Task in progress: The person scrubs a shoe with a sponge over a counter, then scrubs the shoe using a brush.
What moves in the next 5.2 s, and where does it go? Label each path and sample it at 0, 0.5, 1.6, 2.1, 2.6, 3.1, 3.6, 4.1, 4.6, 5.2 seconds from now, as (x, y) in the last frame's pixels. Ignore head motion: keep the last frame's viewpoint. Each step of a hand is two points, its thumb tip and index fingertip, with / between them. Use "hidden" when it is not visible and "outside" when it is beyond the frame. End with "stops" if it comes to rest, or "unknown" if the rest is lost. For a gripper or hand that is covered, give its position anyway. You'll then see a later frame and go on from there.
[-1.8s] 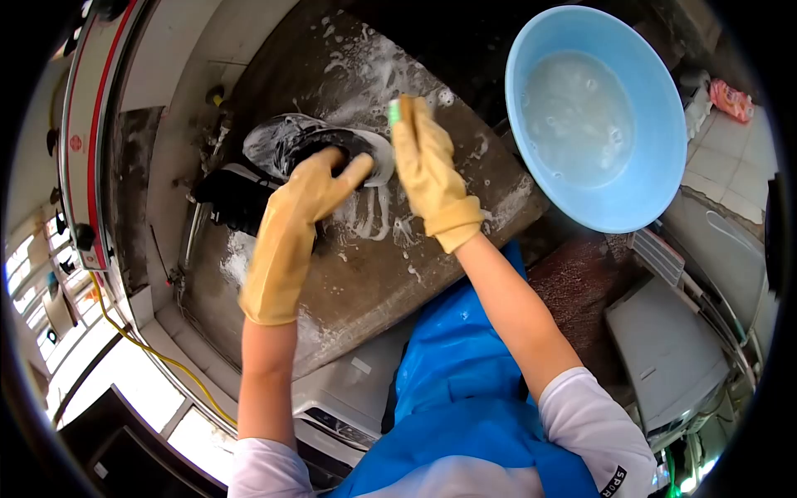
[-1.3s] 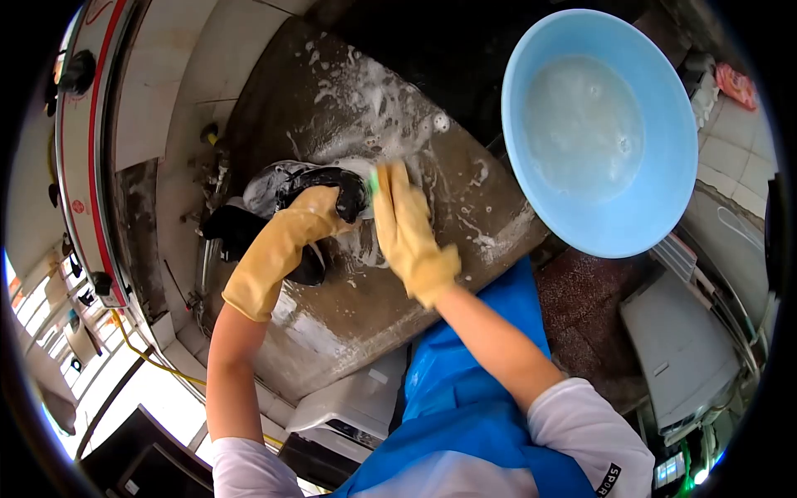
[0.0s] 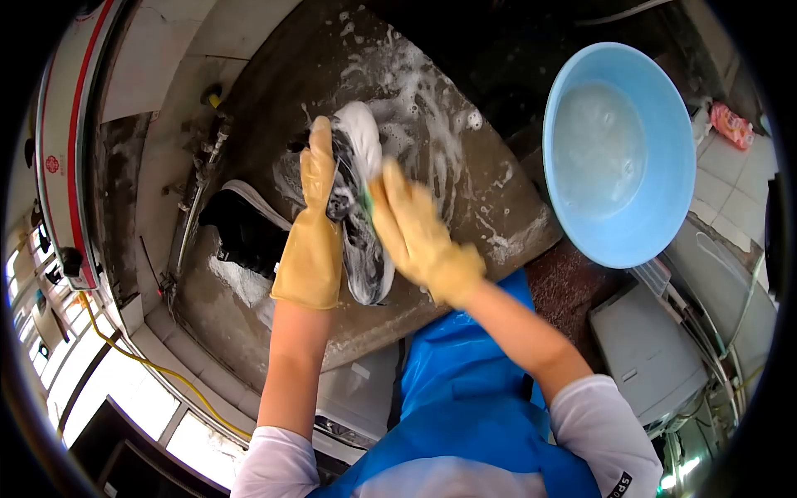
soapy black sneaker with white sole: (357, 199) (354, 189) (392, 191) (390, 173) (398, 166) (389, 176) stops
wooden scrub brush with green bristles: (374, 194) (390, 224) (484, 199) (383, 240) (351, 180) (349, 70) (368, 158) (394, 121) (390, 119) (385, 104)
left hand: (312, 126)/(342, 130) (320, 101)/(366, 109) (368, 210)/(360, 209) (347, 166)/(344, 179) (344, 171)/(340, 179) (341, 173)/(337, 192) (343, 174)/(355, 181) (342, 174)/(338, 193) (342, 172)/(345, 182) (343, 172)/(348, 180)
right hand: (376, 218)/(385, 168) (391, 256)/(394, 212) (486, 210)/(494, 189) (383, 257)/(381, 222) (367, 191)/(354, 147) (345, 76)/(351, 30) (370, 179)/(376, 137) (396, 143)/(385, 107) (394, 134)/(392, 91) (386, 121)/(384, 85)

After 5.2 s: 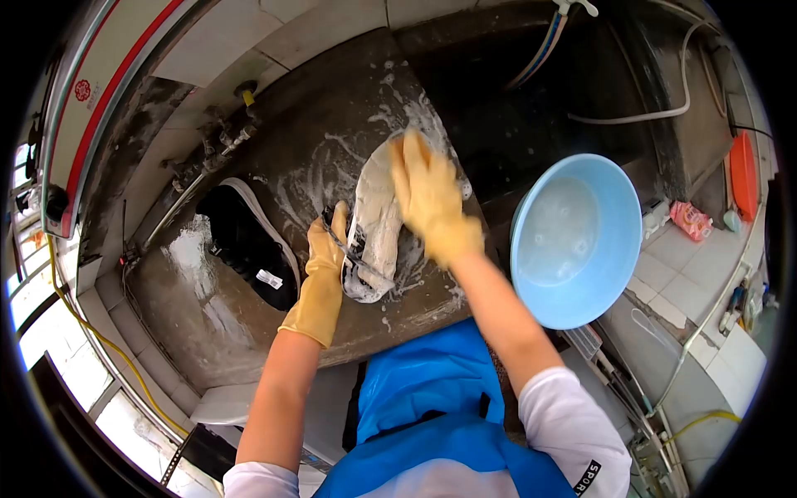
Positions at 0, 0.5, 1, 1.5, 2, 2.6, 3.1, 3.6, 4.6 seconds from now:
wooden scrub brush with green bristles: (401, 159) (411, 130) (409, 207) (404, 139) (374, 145) (369, 111) (399, 139) (394, 109) (410, 162)
left hand: (343, 204)/(342, 210) (344, 206)/(340, 215) (346, 203)/(341, 212) (338, 200)/(342, 209) (337, 204)/(342, 215) (330, 206)/(341, 219) stops
right hand: (397, 174)/(404, 143) (405, 143)/(413, 110) (420, 215)/(419, 180) (414, 188)/(402, 151) (375, 134)/(387, 102) (361, 118)/(369, 94) (395, 139)/(405, 109) (398, 136)/(402, 105) (404, 164)/(421, 138)

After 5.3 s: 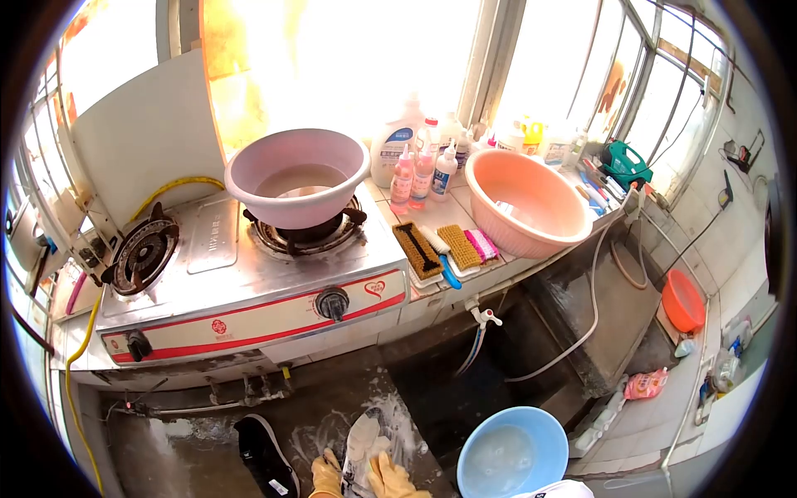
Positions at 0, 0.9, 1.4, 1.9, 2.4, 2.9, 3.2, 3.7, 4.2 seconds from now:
wooden scrub brush with green bristles: (376, 467) (357, 453) (352, 442) (365, 394) (367, 443) (373, 448) (367, 474) (421, 494) (427, 492)
left hand: (328, 449)/(331, 463) (326, 448)/(330, 464) (327, 447)/(328, 459) (325, 448)/(329, 462) (325, 448)/(331, 464) (323, 446)/(327, 462) (325, 447)/(320, 457) (377, 423)/(356, 404) (359, 476)/(329, 444)
right hand: (372, 473)/(375, 458) (351, 459)/(356, 441) (356, 455)/(349, 438) (361, 401)/(363, 385) (363, 454)/(370, 434) (370, 453)/(376, 432) (366, 483)/(374, 460) (429, 494)/(427, 483) (433, 495)/(433, 481)

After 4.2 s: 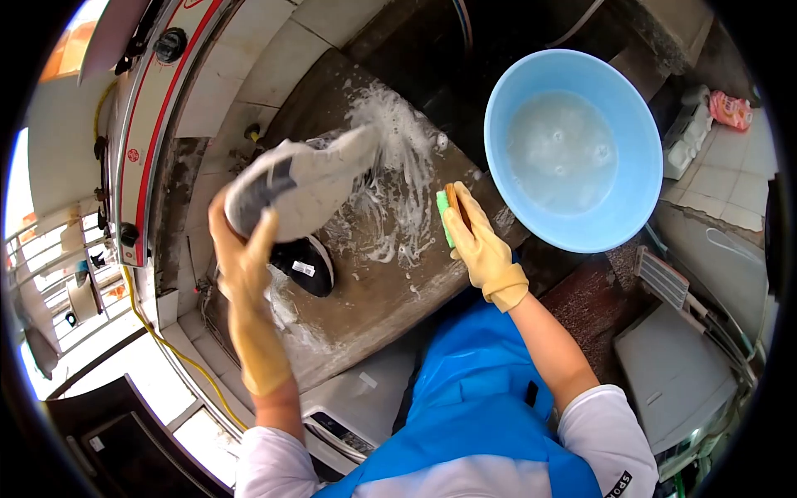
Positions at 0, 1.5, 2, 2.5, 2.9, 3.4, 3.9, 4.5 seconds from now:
soapy black sneaker with white sole: (303, 184) (376, 215) (377, 213) (381, 215) (384, 219) (383, 213) (384, 211) (384, 221)
wooden scrub brush with green bristles: (448, 213) (367, 174) (383, 209) (370, 147) (360, 154) (386, 258) (381, 234) (326, 153)
left hand: (272, 210)/(238, 184) (337, 177)/(363, 180) (339, 177)/(356, 187) (339, 180)/(355, 189) (338, 181)/(358, 190) (347, 182)/(354, 192) (346, 184)/(355, 192) (340, 183)/(357, 183)
right hand: (452, 216)/(460, 194) (367, 188)/(374, 151) (388, 220)/(390, 190) (377, 179)/(375, 144) (376, 189)/(365, 158) (387, 270)/(387, 238) (382, 250)/(375, 218) (331, 177)/(324, 140)

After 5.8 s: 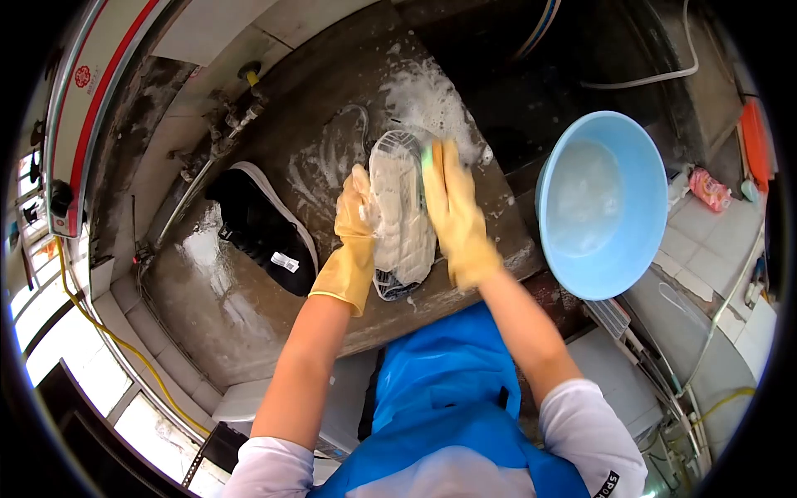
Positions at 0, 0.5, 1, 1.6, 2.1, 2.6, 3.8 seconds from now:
wooden scrub brush with green bristles: (433, 164) (424, 160) (411, 170) (402, 227) (395, 117) (382, 218) (380, 150)
left hand: (359, 168)/(366, 175) (360, 168)/(363, 177) (353, 165)/(366, 174) (357, 167)/(367, 176) (355, 168)/(364, 172) (356, 165)/(379, 167) (365, 171)/(369, 177)
right hand: (425, 178)/(439, 146) (414, 190)/(433, 151) (408, 206)/(418, 163) (399, 241)/(407, 205) (397, 151)/(404, 109) (383, 234)/(383, 199) (384, 167)/(391, 124)

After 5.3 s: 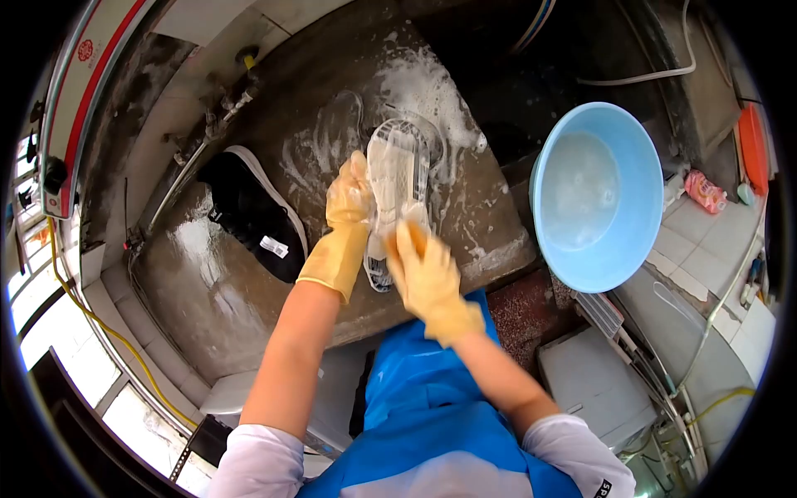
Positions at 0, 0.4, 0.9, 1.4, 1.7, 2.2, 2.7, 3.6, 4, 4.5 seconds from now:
soapy black sneaker with white sole: (397, 203) (397, 203) (396, 205) (393, 205) (396, 207) (398, 208) (398, 205) (403, 226) (382, 243) (384, 195)
wooden scrub brush with green bristles: (400, 245) (400, 239) (405, 141) (421, 147) (369, 124) (403, 119) (430, 125) (521, 218) (513, 209) (556, 225)
left hand: (357, 157)/(359, 164) (357, 156)/(359, 164) (358, 154)/(358, 161) (357, 158)/(359, 167) (359, 155)/(360, 164) (360, 160)/(364, 166) (358, 163)/(358, 168) (409, 160)/(404, 122) (380, 198)/(373, 152) (337, 234)/(346, 179)
right hand: (391, 259)/(398, 223) (394, 254)/(403, 218) (420, 171)/(403, 132) (416, 168)/(431, 130) (371, 170)/(374, 125) (385, 132)/(400, 95) (427, 166)/(434, 128) (514, 270)/(517, 217) (517, 259)/(509, 210) (577, 241)/(551, 190)

